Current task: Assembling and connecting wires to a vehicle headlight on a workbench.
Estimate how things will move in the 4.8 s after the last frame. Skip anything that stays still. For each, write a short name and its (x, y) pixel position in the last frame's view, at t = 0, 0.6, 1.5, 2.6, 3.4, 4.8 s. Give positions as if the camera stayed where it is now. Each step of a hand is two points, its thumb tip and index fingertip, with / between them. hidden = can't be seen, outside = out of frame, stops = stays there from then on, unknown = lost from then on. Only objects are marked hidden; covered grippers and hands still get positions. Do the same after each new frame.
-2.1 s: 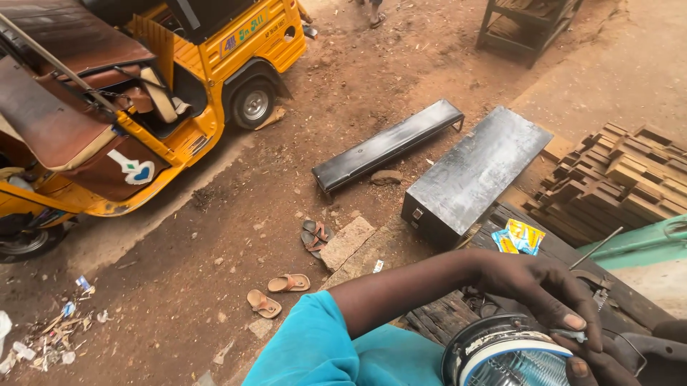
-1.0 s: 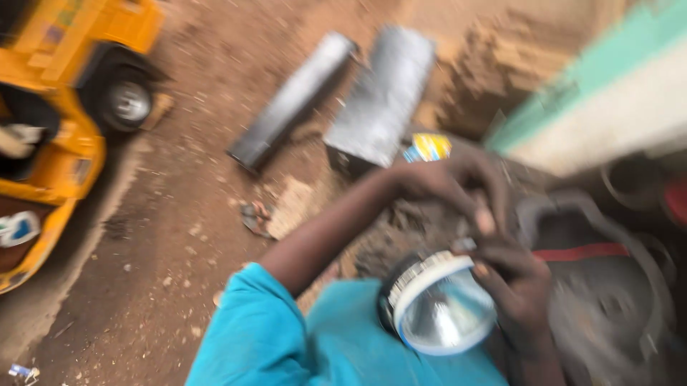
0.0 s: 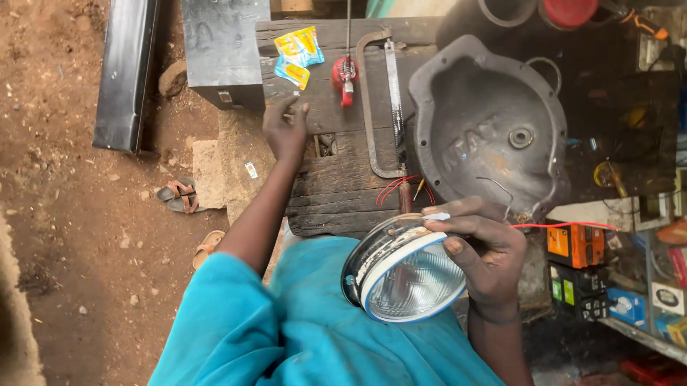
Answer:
round headlight with blue rim and wires: (406, 271) (381, 284) (381, 280) (379, 276) (361, 288) (375, 263)
small white glue tube: (436, 217) (402, 217) (377, 235) (376, 229) (348, 270) (354, 292)
left hand: (308, 109)/(298, 100) (388, 235)/(393, 209) (369, 247)/(360, 231) (366, 234)/(364, 221) (344, 277)/(335, 257) (358, 299)/(351, 284)
right hand: (444, 243)/(436, 221) (412, 246)/(403, 222) (400, 235)/(391, 215) (410, 229)/(402, 215) (406, 276)/(395, 257) (416, 296)/(405, 258)

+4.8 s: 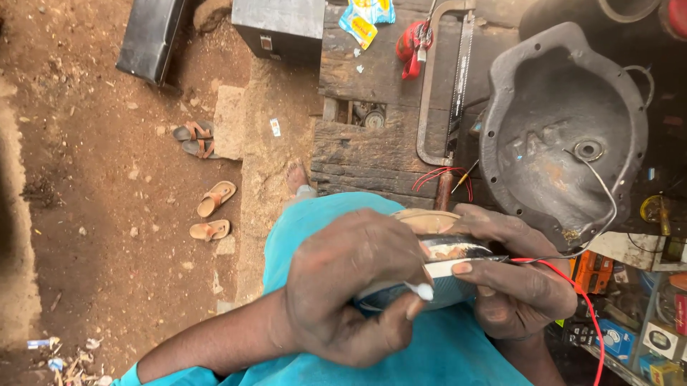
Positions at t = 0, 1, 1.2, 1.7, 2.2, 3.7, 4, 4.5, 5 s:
round headlight with blue rim and wires: (435, 261) (433, 241) (434, 240) (441, 239) (445, 244) (453, 245) stops
small white glue tube: (422, 291) (411, 250) (420, 248) (425, 247) (436, 248) (442, 259) (444, 256) (446, 254) (451, 254)
left hand: (422, 299)/(423, 282) (399, 264)/(399, 239) (407, 265)/(405, 240) (413, 263)/(413, 240) (429, 261)/(427, 241) (435, 268)/(434, 247) (438, 266)/(437, 248) (440, 265)/(438, 245) (440, 273)/(437, 251)
right hand: (484, 306)/(467, 261) (490, 290)/(471, 246) (487, 286)/(468, 244) (484, 280)/(470, 243) (491, 285)/(472, 242) (508, 311)/(471, 254) (502, 305)/(470, 250) stops

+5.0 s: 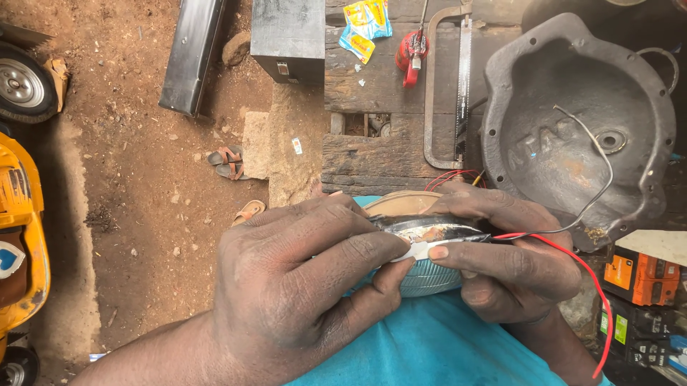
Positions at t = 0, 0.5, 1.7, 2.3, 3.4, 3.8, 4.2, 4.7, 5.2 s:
round headlight with blue rim and wires: (421, 242) (418, 241) (416, 239) (416, 239) (412, 236) (412, 236) (412, 236) (425, 235) (466, 262)
small white glue tube: (413, 252) (407, 249) (394, 247) (387, 248) (376, 246) (373, 247) (370, 247) (345, 196) (363, 156)
left hand: (405, 271)/(396, 249) (407, 270)/(397, 245) (400, 268)/(384, 249) (395, 274)/(383, 244) (384, 271)/(369, 245) (383, 269)/(368, 241) (378, 267)/(361, 244) (337, 206)/(331, 189) (364, 157)/(360, 154)
right hand: (469, 298)/(442, 245) (464, 296)/(441, 244) (465, 288)/(445, 239) (466, 288)/(445, 236) (462, 252)/(451, 227) (465, 251)/(453, 224) (464, 250)/(455, 222) (499, 252)/(489, 220) (556, 288)/(554, 256)

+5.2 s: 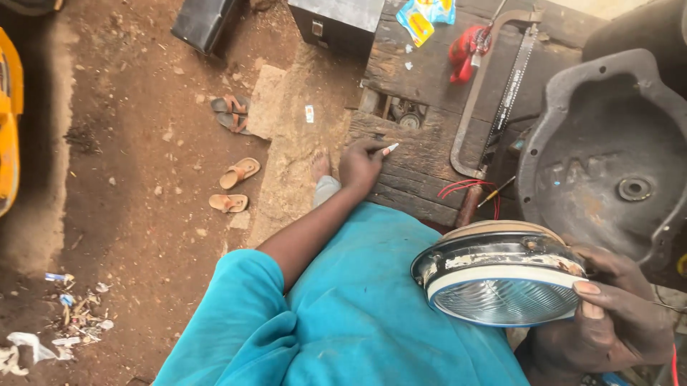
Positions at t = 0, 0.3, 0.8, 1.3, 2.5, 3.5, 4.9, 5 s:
round headlight with blue rim and wires: (499, 274) (507, 271) (506, 263) (506, 264) (531, 325) (510, 304) (505, 298) (507, 300)
left hand: (387, 150)/(383, 146) (380, 146)/(370, 144) (486, 261)/(478, 189) (514, 284)/(500, 208) outside/(541, 258) (497, 373)/(491, 252) (519, 360)/(498, 248) (525, 370)/(509, 261)
right hand: (597, 317)/(592, 285) (605, 309)/(600, 283) (606, 312)/(592, 284) (601, 321)/(588, 285) outside/(585, 327) (552, 370)/(581, 358) (587, 354)/(581, 283) (599, 354)/(581, 288)

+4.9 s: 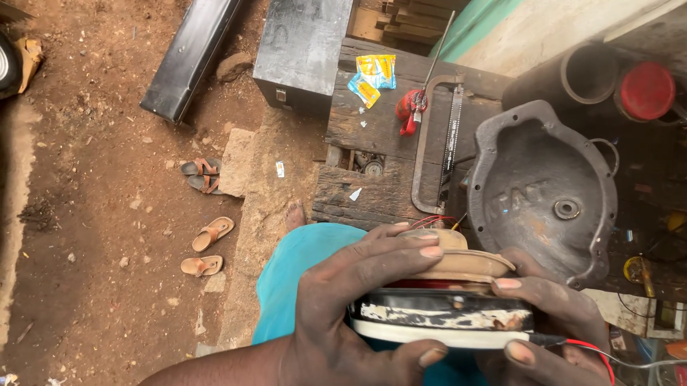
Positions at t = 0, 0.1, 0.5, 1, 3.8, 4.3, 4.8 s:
round headlight with blue rim and wires: (442, 302) (447, 306) (456, 306) (497, 344) (408, 242) stops
left hand: (446, 347)/(423, 256) (453, 357)/(431, 265) (462, 359)/(455, 263) (464, 353)/(490, 289) unknown
right hand: (517, 349)/(507, 288) (531, 351)/(513, 294) (551, 338)/(525, 291) (581, 357)/(570, 329) (469, 218)/(472, 199) stops

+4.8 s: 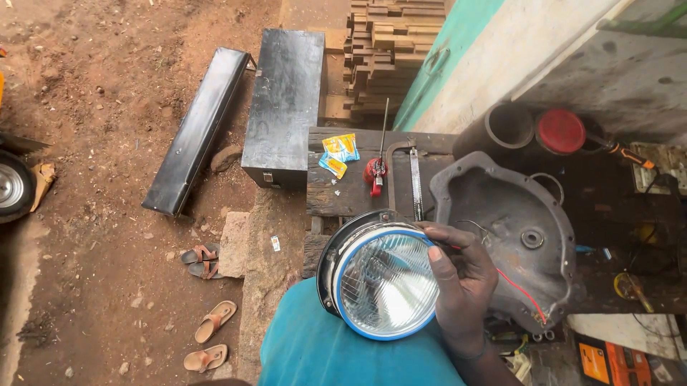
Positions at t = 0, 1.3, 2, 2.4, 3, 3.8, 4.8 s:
round headlight with blue rim and wires: (380, 278) (364, 305) (371, 304) (364, 302) (341, 293) (325, 311) (332, 308)
right hand: (432, 252)/(432, 234) (417, 275)/(417, 263) (400, 315)/(416, 279) (409, 329)/(403, 291) (395, 328)/(392, 267) (345, 279)/(345, 264) (339, 267)/(339, 256)

